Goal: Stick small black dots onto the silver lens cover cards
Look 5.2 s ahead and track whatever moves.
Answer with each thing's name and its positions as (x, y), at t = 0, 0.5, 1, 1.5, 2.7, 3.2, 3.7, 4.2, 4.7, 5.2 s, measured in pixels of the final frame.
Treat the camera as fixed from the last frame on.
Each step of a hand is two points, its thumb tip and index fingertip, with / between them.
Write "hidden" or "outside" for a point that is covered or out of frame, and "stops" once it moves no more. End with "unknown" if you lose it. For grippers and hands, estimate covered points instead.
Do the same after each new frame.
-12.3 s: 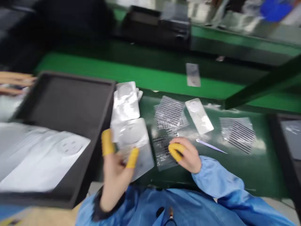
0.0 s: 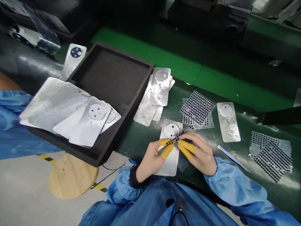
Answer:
silver lens cover card: (168, 148) (169, 147) (169, 143) (173, 143) (170, 150) (169, 155) (166, 154) (158, 155) (92, 124) (92, 123)
partly used clear sheet of black dots: (184, 151) (185, 154) (183, 160) (183, 160) (183, 160) (183, 160) (183, 160) (183, 160) (182, 153) (183, 146)
left hand: (178, 148)/(179, 147) (174, 148)/(177, 152) (168, 147)/(154, 122) (177, 153)/(173, 127) (172, 140)/(174, 133) (175, 138)/(174, 129) (174, 137)/(174, 131) (160, 139)/(166, 137) (91, 113)/(79, 103) (182, 150)/(182, 147)
right hand: (181, 147)/(178, 146) (178, 143)/(174, 141) (178, 137)/(171, 137) (180, 153)/(173, 139) (191, 162)/(174, 140) (188, 149)/(177, 132) (184, 149)/(173, 132) (177, 151)/(166, 137) (183, 157)/(175, 150) (182, 154)/(177, 146)

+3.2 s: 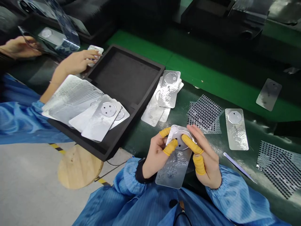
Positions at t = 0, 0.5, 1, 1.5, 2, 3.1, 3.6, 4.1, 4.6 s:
silver lens cover card: (175, 157) (171, 155) (164, 156) (103, 120) stops
silver lens cover card: (269, 95) (269, 95) (269, 95) (269, 95) (269, 95) (269, 95) (269, 95) (230, 61) (211, 62)
partly used clear sheet of black dots: (186, 164) (186, 164) (186, 164) (186, 156) (188, 149) (198, 157) (210, 171) stops
left hand: (183, 141)/(181, 132) (181, 140)/(180, 133) (168, 141)/(172, 139) (103, 110)/(93, 100) (187, 154)/(188, 150) (181, 152)/(184, 160) (186, 150)/(186, 145) (219, 69)/(212, 54) (207, 63)/(202, 59)
right hand: (194, 154)/(185, 135) (190, 153)/(181, 135) (182, 154)/(174, 139) (187, 160)/(180, 152) (187, 157)/(183, 149) (200, 150)/(189, 147) (207, 144)/(202, 143) (224, 154)/(221, 150) (231, 154)/(229, 151)

